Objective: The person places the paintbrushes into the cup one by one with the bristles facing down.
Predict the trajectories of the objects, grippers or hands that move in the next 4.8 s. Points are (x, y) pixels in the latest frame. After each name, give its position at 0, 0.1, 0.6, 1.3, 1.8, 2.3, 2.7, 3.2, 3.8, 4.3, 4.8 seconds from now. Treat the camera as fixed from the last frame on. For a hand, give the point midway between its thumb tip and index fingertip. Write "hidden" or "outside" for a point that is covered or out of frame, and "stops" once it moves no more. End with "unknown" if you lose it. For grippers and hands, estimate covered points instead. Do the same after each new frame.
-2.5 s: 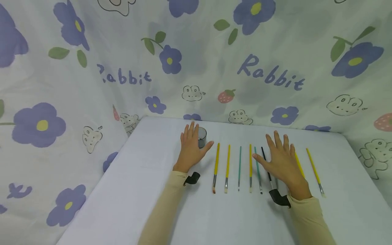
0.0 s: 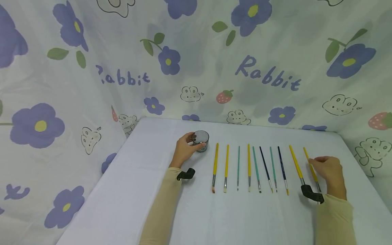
thin yellow paintbrush: (312, 170) (312, 170) (310, 171) (308, 173) (310, 168) (302, 154) (296, 148) (271, 133) (244, 122) (229, 120) (220, 122)
right hand: (310, 162) (309, 163) (307, 169) (307, 174) (308, 168) (299, 153) (294, 146) (270, 132) (239, 122) (224, 119) (213, 122)

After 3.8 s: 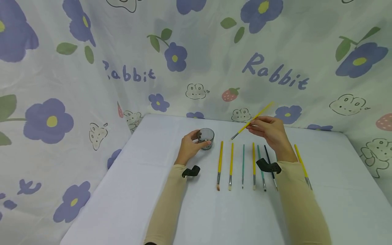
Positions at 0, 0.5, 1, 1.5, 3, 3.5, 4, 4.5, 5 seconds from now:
thin yellow paintbrush: (252, 121) (236, 118) (226, 120) (219, 125) (216, 131) stops
right hand: (246, 121) (231, 117) (219, 120) (213, 125) (212, 129) (227, 127) (258, 126) (287, 136) (300, 148)

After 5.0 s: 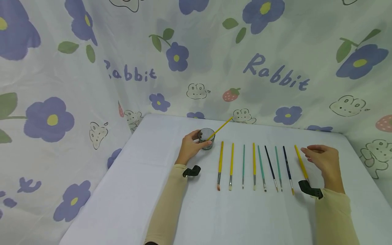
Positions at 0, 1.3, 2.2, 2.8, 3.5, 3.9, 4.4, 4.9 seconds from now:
thick yellow paintbrush: (304, 170) (302, 170) (302, 168) (295, 160) (276, 142) (264, 135) (254, 129) (242, 124)
right hand: (301, 148) (297, 164) (298, 163) (293, 150) (275, 135) (264, 130) (253, 126) (241, 120)

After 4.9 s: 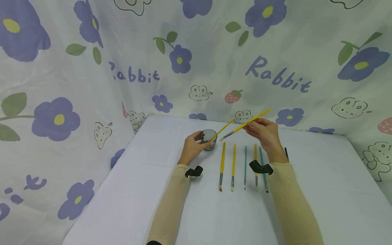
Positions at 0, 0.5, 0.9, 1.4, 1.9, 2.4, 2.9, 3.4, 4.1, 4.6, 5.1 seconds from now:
thick yellow paintbrush: (244, 125) (236, 124) (231, 125) (226, 126) (222, 129) stops
dark blue paintbrush: (287, 154) (287, 154) (287, 154) (287, 154) (287, 154) (287, 154) (287, 154) (287, 154) (287, 154) (287, 154) (295, 166)
right hand: (243, 122) (234, 120) (229, 121) (225, 123) (222, 125) (226, 125) (252, 127) (280, 136) (288, 148) (286, 155) (284, 161)

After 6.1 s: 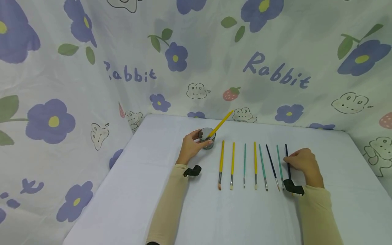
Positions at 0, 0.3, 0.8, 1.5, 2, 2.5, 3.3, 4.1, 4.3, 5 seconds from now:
dark blue paintbrush: (289, 168) (287, 165) (284, 157) (276, 145) (261, 134) (250, 129) (232, 123) (224, 125) (222, 126) (220, 127)
right hand: (284, 161) (284, 154) (283, 148) (276, 139) (262, 129) (250, 124) (233, 117) (222, 120) (221, 121) (218, 124)

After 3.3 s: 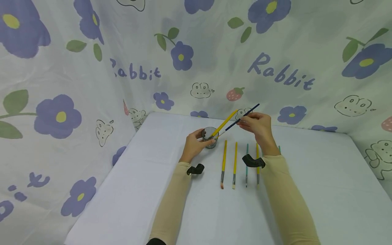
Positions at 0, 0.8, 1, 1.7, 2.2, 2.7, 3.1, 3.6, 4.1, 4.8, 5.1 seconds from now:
dark blue paintbrush: (236, 122) (227, 124) (226, 126) (223, 127) stops
right hand: (238, 117) (226, 120) (225, 121) (222, 123) (227, 122) (245, 124) (263, 129) (277, 137) (284, 144) (280, 156) (278, 159)

